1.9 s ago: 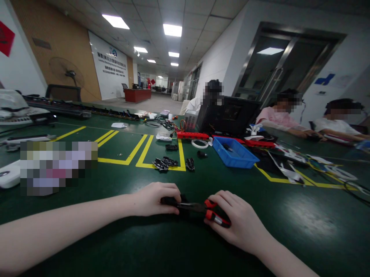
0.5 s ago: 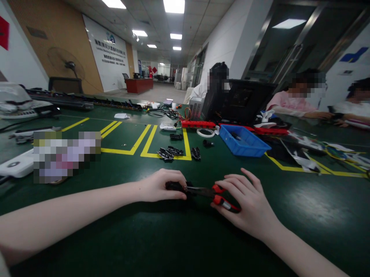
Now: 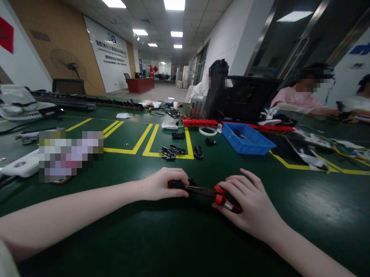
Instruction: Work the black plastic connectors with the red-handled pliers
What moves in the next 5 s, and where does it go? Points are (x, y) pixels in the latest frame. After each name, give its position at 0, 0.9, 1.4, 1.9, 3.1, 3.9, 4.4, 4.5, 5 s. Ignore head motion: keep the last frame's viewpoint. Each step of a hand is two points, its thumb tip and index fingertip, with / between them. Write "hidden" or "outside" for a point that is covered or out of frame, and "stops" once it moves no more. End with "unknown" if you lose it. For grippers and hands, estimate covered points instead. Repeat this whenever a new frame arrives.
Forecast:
red-handled needle-nose pliers: (216, 195) (215, 196) (218, 197) (214, 195) (218, 193) (216, 195) (219, 195) (219, 196) (222, 190)
right hand: (217, 201)/(217, 188) (216, 202)/(217, 188) (221, 202)/(220, 188) (219, 202)/(216, 184) (221, 196)/(220, 181) (225, 196)/(218, 184) (227, 198)/(222, 186) (227, 198)/(222, 186) (232, 190)/(222, 178)

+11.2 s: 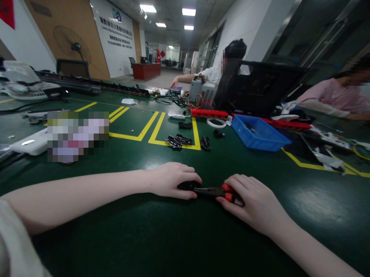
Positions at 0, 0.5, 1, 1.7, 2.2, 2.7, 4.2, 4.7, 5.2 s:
right hand: (220, 196)/(226, 191) (223, 192)/(226, 183) (222, 194)/(227, 188) (218, 195)/(224, 190) (221, 193)/(226, 187) (222, 192)/(226, 183) stops

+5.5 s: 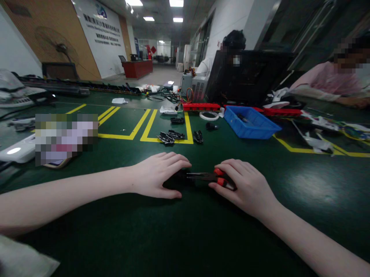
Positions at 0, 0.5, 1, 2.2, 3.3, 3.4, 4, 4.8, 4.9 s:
left hand: (181, 196)/(193, 166) (180, 186)/(187, 175) (180, 186)/(183, 182) (180, 186)/(184, 181) (180, 183)/(183, 179) (180, 183)/(183, 178) (181, 183)/(185, 180) stops
right hand: (211, 181)/(216, 171) (211, 183)/(216, 172) (209, 185)/(215, 174) (211, 181)/(217, 174) (209, 184)/(215, 176) stops

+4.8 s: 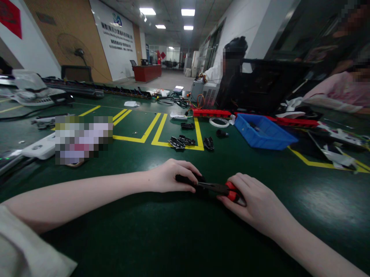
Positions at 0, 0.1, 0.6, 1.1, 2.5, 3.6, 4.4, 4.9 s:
red-handled needle-nose pliers: (228, 191) (227, 189) (231, 190) (238, 182) (234, 177) (227, 189) stops
left hand: (194, 191)/(199, 187) (194, 190)/(199, 186) (194, 189)/(200, 186) (193, 188)/(197, 184) (192, 185)/(198, 180) (192, 187)/(199, 181) (196, 189)/(194, 176) (198, 191)/(192, 177)
right hand: (221, 195)/(228, 189) (221, 194)/(227, 189) (224, 194)/(232, 189) (232, 185)/(238, 174) (238, 185)/(242, 169) (230, 197)/(235, 181) (230, 198)/(233, 183) (229, 198)/(232, 183)

